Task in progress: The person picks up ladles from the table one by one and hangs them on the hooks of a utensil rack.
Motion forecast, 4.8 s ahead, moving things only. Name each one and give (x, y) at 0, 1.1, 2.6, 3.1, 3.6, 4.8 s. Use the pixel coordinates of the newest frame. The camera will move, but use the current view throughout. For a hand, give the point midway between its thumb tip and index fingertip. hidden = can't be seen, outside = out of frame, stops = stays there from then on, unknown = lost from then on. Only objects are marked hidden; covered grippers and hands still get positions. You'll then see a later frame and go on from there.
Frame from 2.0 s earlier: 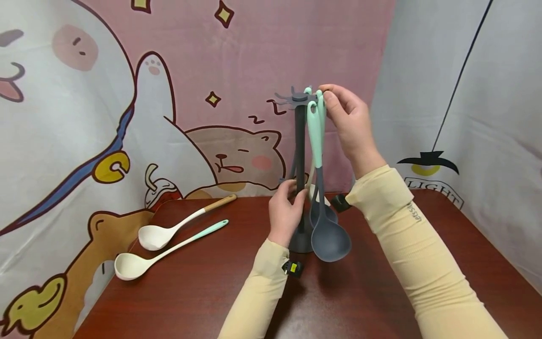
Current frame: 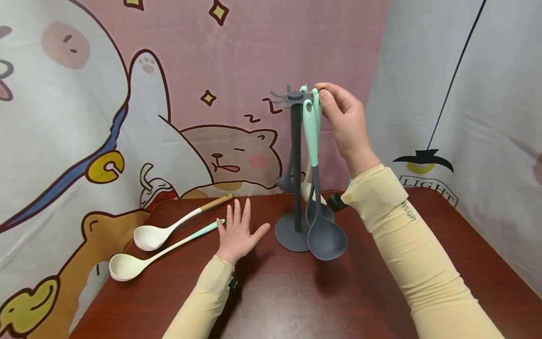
cream ladle with mint green handle: (168, 250) (168, 250) (166, 251) (166, 252) (166, 251) (181, 250)
left hand: (260, 213) (216, 224) (199, 234) (195, 238) (193, 236) (207, 233)

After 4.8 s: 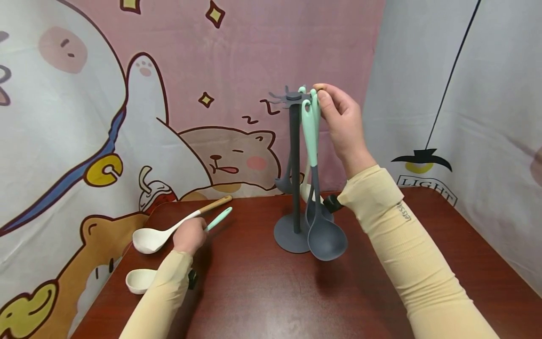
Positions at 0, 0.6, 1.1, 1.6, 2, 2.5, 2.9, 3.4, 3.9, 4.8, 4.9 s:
cream ladle with mint green handle: (180, 252) (194, 243) (209, 227) (215, 222) (226, 209) (234, 191) (238, 180) (242, 167) (247, 159) (262, 151) (263, 151)
left hand: (206, 235) (220, 226) (226, 213) (231, 201) (236, 190) (243, 174) (244, 163) (245, 150) (249, 141) (267, 132) (268, 132)

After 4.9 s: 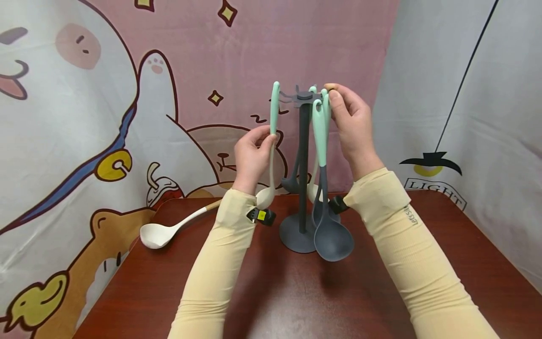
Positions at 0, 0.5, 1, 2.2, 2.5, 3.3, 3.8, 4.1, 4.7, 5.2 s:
cream ladle with mint green handle: (272, 150) (275, 151) (280, 153) (289, 156) stops
left hand: (278, 131) (281, 133) (287, 137) (290, 147) (285, 155) (276, 173) (276, 180) (273, 184) (261, 192) (247, 194)

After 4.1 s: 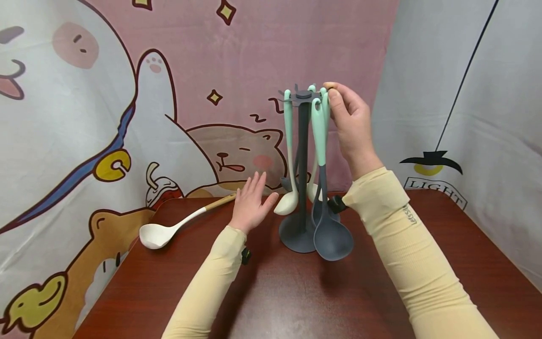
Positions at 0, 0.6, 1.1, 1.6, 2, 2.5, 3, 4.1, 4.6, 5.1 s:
left hand: (274, 183) (262, 191) (248, 193) (234, 194) (221, 195) (215, 197) (210, 199) (201, 213) (196, 216) (194, 218)

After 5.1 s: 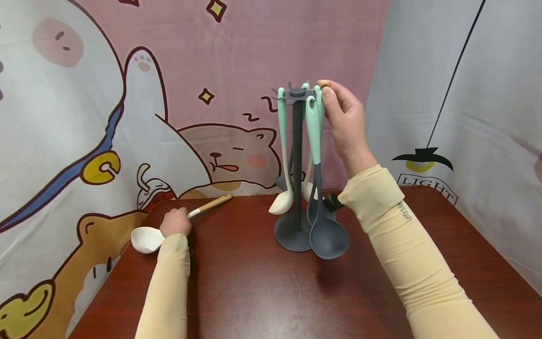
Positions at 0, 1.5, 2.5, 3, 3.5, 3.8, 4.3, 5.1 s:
white ladle with wooden handle: (180, 220) (190, 213) (208, 207) (218, 203) (222, 201) (226, 196) (228, 188) (232, 181)
left hand: (188, 219) (195, 214) (215, 207) (224, 202) (228, 200) (229, 197) (231, 191) (235, 186)

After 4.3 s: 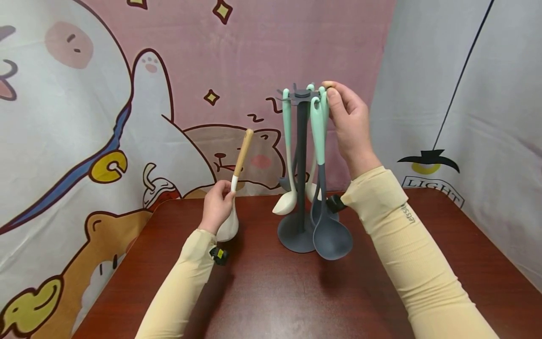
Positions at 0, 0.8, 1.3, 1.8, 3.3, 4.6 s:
white ladle with wooden handle: (233, 187) (236, 181) (241, 174) (246, 168) (266, 167) (272, 169)
left hand: (236, 191) (240, 185) (245, 180) (251, 177) (271, 176) (278, 178)

